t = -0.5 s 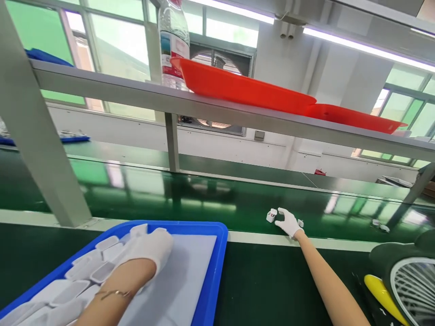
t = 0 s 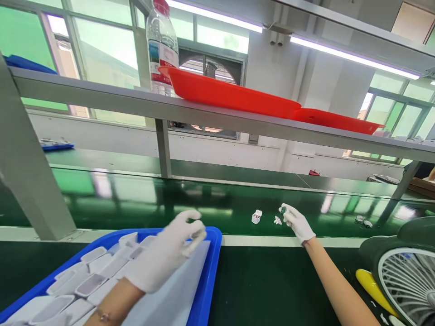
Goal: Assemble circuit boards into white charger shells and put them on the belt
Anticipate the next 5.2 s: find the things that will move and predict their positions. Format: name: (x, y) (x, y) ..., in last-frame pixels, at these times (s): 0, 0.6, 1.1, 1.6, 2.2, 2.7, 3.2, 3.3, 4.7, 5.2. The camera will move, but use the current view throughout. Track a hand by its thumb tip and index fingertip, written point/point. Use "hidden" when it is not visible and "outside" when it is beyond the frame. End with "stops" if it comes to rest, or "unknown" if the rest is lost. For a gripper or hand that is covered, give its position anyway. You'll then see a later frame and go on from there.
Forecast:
white charger shell: (194, 232) (250, 318) (253, 293) (252, 296) (255, 298) (254, 309) (257, 312) (259, 309) (255, 303) (259, 308)
circuit board with wired plug cap: (278, 220) (296, 241) (282, 251) (266, 271) (271, 271) (271, 281) (275, 289) (276, 288) (258, 281) (269, 306)
left hand: (206, 235)/(197, 244) (268, 317)/(261, 308) (265, 299)/(261, 280) (263, 300)/(257, 278) (260, 304)/(259, 278) (256, 312)/(263, 291) (264, 320)/(268, 297) outside/(280, 321) (265, 302)/(249, 303) unknown
right hand: (283, 212)/(281, 206) (293, 233)/(282, 227) (282, 251)/(272, 244) (271, 291)/(261, 276) (272, 295)/(270, 298) (271, 305)/(256, 298) (273, 310)/(261, 304) (269, 314)/(257, 298) (252, 318)/(256, 290) (259, 295)/(248, 284)

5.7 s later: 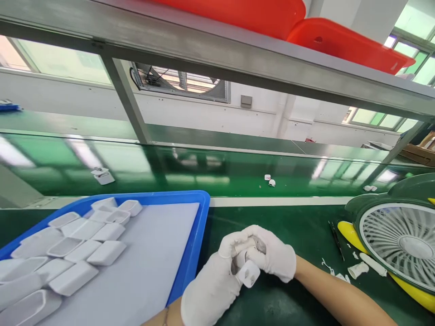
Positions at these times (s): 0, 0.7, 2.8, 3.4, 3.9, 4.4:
white charger shell: (245, 256) (223, 236) hidden (260, 264) (243, 254) (241, 256)
circuit board with wired plug cap: (270, 180) (270, 180) (248, 225) (255, 231) (260, 236) (260, 236)
black tweezers: (336, 240) (336, 240) (336, 240) (328, 231) (302, 259) (273, 297)
left hand: (253, 257)/(251, 240) (231, 214)/(226, 237) unknown

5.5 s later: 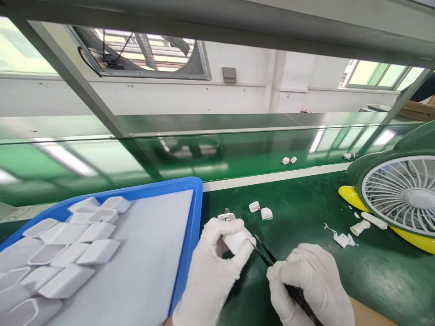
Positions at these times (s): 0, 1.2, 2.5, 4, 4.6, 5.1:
white charger shell: (237, 239) (245, 242) (214, 133) (128, 166) stops
black tweezers: (285, 280) (295, 283) hidden hidden hidden (311, 210)
white charger shell: hidden hidden hidden hidden (262, 241) (251, 232)
circuit board with wired plug cap: (289, 160) (289, 160) (264, 153) (281, 205) (284, 213) (282, 220)
circuit board with wired plug cap: (349, 156) (349, 156) (349, 156) (283, 214) (290, 195) (290, 195)
left hand: (253, 237)/(239, 231) (260, 243)/(248, 225) (219, 169)/(219, 163) unknown
right hand: (283, 265)/(282, 284) (299, 280)/(281, 293) (259, 141)/(257, 142) (289, 222)/(275, 196) (286, 207)/(276, 193) (281, 228)/(272, 212)

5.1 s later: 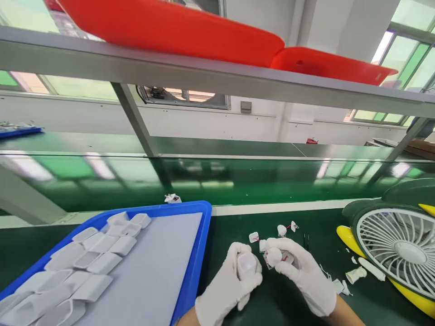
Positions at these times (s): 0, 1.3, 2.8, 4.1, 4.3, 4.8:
white charger shell: (247, 265) (253, 282) (244, 268) (272, 191) stops
circuit board with wired plug cap: (274, 257) (266, 276) hidden hidden hidden hidden
circuit board with wired plug cap: (286, 229) (286, 229) (286, 229) (282, 225) (277, 223) (274, 226)
left hand: (261, 276)/(252, 259) (255, 282)/(266, 267) (250, 248)/(240, 266) unknown
right hand: (272, 265)/(267, 248) (275, 279)/(257, 279) (246, 280)/(239, 259) (283, 235)/(273, 229) (277, 224)/(266, 213) (274, 221)/(263, 218)

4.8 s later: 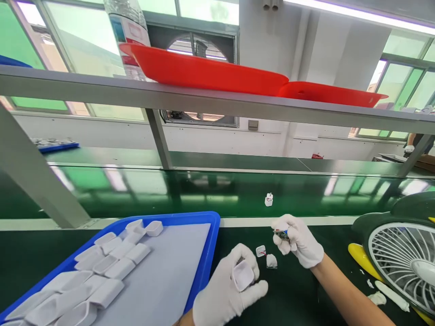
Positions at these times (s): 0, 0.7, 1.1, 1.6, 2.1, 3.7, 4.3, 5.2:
circuit board with wired plug cap: (282, 235) (257, 247) (246, 256) (250, 267) (249, 252) (257, 281) hidden hidden
white charger shell: (243, 275) (240, 261) (239, 269) (242, 274) (237, 264) (252, 276) (234, 257) (230, 240)
left hand: (263, 282)/(253, 273) (257, 271)/(249, 260) (255, 273)/(252, 262) (256, 276)/(253, 271) (251, 259)/(244, 260) (254, 287)/(253, 267) (245, 246)/(238, 258) (229, 241)/(228, 212)
right hand: (283, 228)/(271, 227) (261, 257)/(254, 240) (251, 260)/(234, 263) (260, 271)/(244, 274) (271, 245)/(267, 243) (249, 266)/(240, 268) (265, 229)/(241, 242) (232, 240)/(232, 231)

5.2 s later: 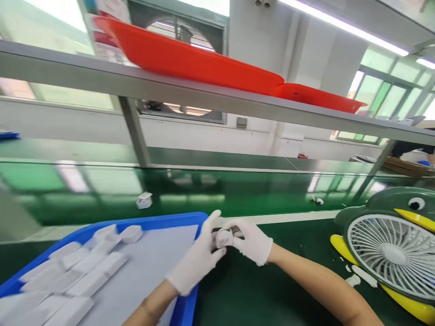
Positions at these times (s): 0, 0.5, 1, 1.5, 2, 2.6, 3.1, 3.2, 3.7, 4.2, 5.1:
white charger shell: (224, 239) (258, 198) stops
circuit board with wired plug cap: (317, 200) (317, 200) (299, 195) (258, 216) (252, 240) (250, 262) (261, 258) (255, 261) (242, 257) (244, 266) hidden
white charger shell: hidden hidden hidden (245, 269) (246, 282) (244, 283) (244, 286) (244, 286) (245, 275) (245, 271) (278, 197)
right hand: (224, 240)/(225, 230) (274, 198)/(274, 196) (295, 195)/(297, 194) (270, 219)/(264, 214) (261, 256)/(249, 235) (260, 268)/(248, 277) (258, 275)/(246, 240) (258, 277)/(254, 231) (241, 287)/(247, 258) (251, 274)/(255, 251) (270, 191)/(271, 189)

